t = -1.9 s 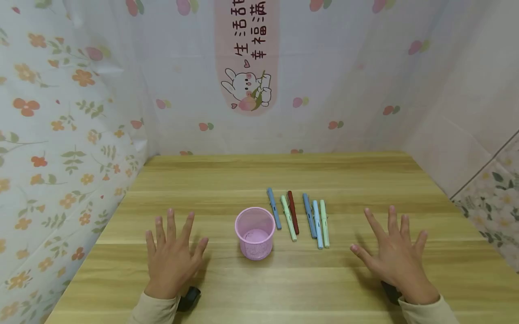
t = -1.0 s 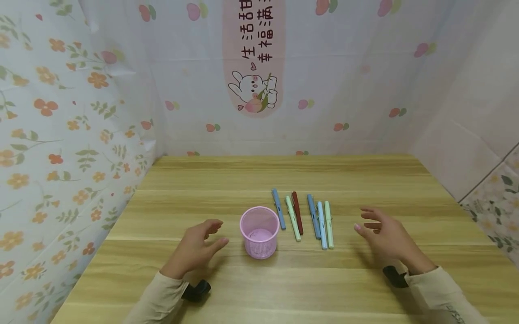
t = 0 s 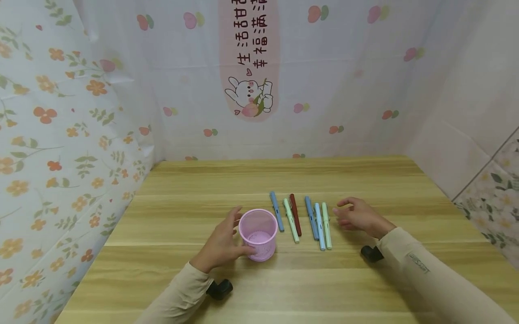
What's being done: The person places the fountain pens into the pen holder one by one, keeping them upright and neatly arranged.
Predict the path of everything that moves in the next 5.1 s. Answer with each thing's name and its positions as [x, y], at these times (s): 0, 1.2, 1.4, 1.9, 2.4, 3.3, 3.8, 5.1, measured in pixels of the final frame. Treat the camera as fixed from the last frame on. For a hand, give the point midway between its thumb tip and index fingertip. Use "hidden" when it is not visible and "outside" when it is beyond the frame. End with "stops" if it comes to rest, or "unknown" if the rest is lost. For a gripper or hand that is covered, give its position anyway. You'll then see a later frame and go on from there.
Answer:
pink plastic pen holder: [259, 235] [250, 230] [246, 228] stops
mint green fountain pen: [326, 225] [326, 225] [326, 225] [327, 225] [327, 224] [322, 218] [313, 214] [297, 199]
right hand: [338, 208] [331, 213] [330, 214] [329, 216] [328, 216] [322, 207] [316, 202] [302, 188]

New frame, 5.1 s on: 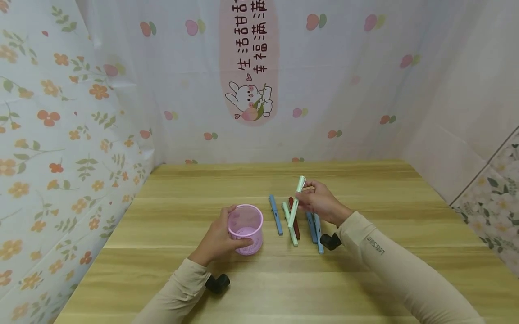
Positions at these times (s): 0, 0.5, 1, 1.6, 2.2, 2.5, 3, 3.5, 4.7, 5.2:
mint green fountain pen: [296, 202] [288, 198] [279, 195] [266, 196] [260, 202] [259, 204] [247, 215] stops
right hand: [300, 191] [293, 187] [285, 184] [273, 184] [265, 192] [262, 195] [264, 195] [278, 200] [317, 203] [320, 209]

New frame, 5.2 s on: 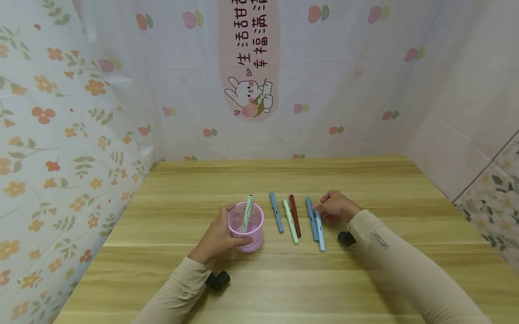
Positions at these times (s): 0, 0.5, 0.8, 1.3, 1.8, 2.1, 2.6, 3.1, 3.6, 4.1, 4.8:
light blue fountain pen: [319, 229] [320, 227] [322, 228] [322, 227] [323, 228] [323, 226] [322, 222] [319, 217] [310, 215] [301, 210] [286, 202]
right hand: [321, 207] [322, 213] [322, 214] [320, 215] [323, 216] [324, 215] [320, 209] [318, 203] [312, 196] [304, 193] [295, 187]

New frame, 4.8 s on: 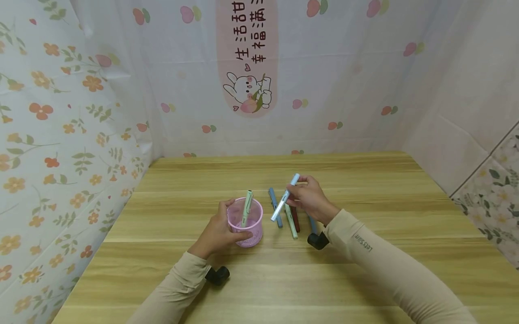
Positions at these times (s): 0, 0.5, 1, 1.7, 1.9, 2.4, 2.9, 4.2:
light blue fountain pen: [285, 197] [279, 191] [273, 191] [266, 197] [264, 198] [252, 209] stops
right hand: [294, 182] [292, 177] [286, 177] [277, 182] [275, 183] [275, 186] [289, 186] [311, 197]

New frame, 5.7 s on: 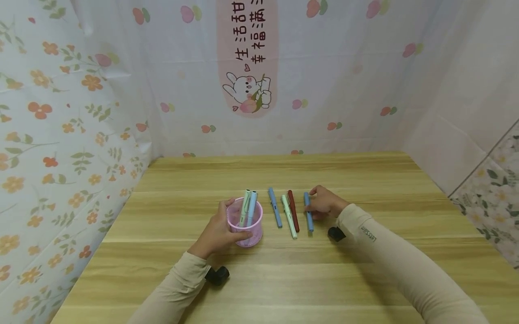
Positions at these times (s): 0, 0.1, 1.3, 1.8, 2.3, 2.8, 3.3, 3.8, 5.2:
steel blue fountain pen: [308, 212] [308, 211] [298, 208] [295, 207] [292, 206] [289, 204] [286, 204] [283, 203] [272, 197]
right hand: [311, 202] [310, 202] [301, 197] [298, 193] [296, 195] [291, 195] [287, 194] [285, 193] [277, 187]

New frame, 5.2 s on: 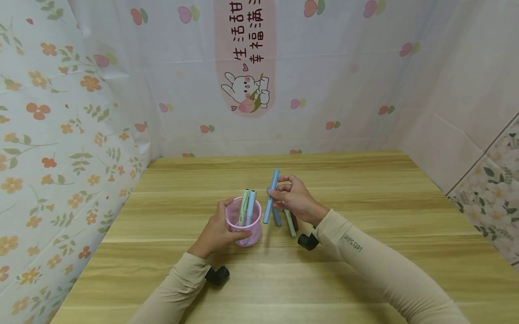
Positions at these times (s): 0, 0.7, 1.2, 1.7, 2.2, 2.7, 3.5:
steel blue fountain pen: [271, 196] [268, 191] [266, 190] [263, 192] [261, 195] [259, 196] [253, 208]
right hand: [276, 186] [274, 182] [272, 182] [269, 185] [265, 189] [264, 192] [274, 188]

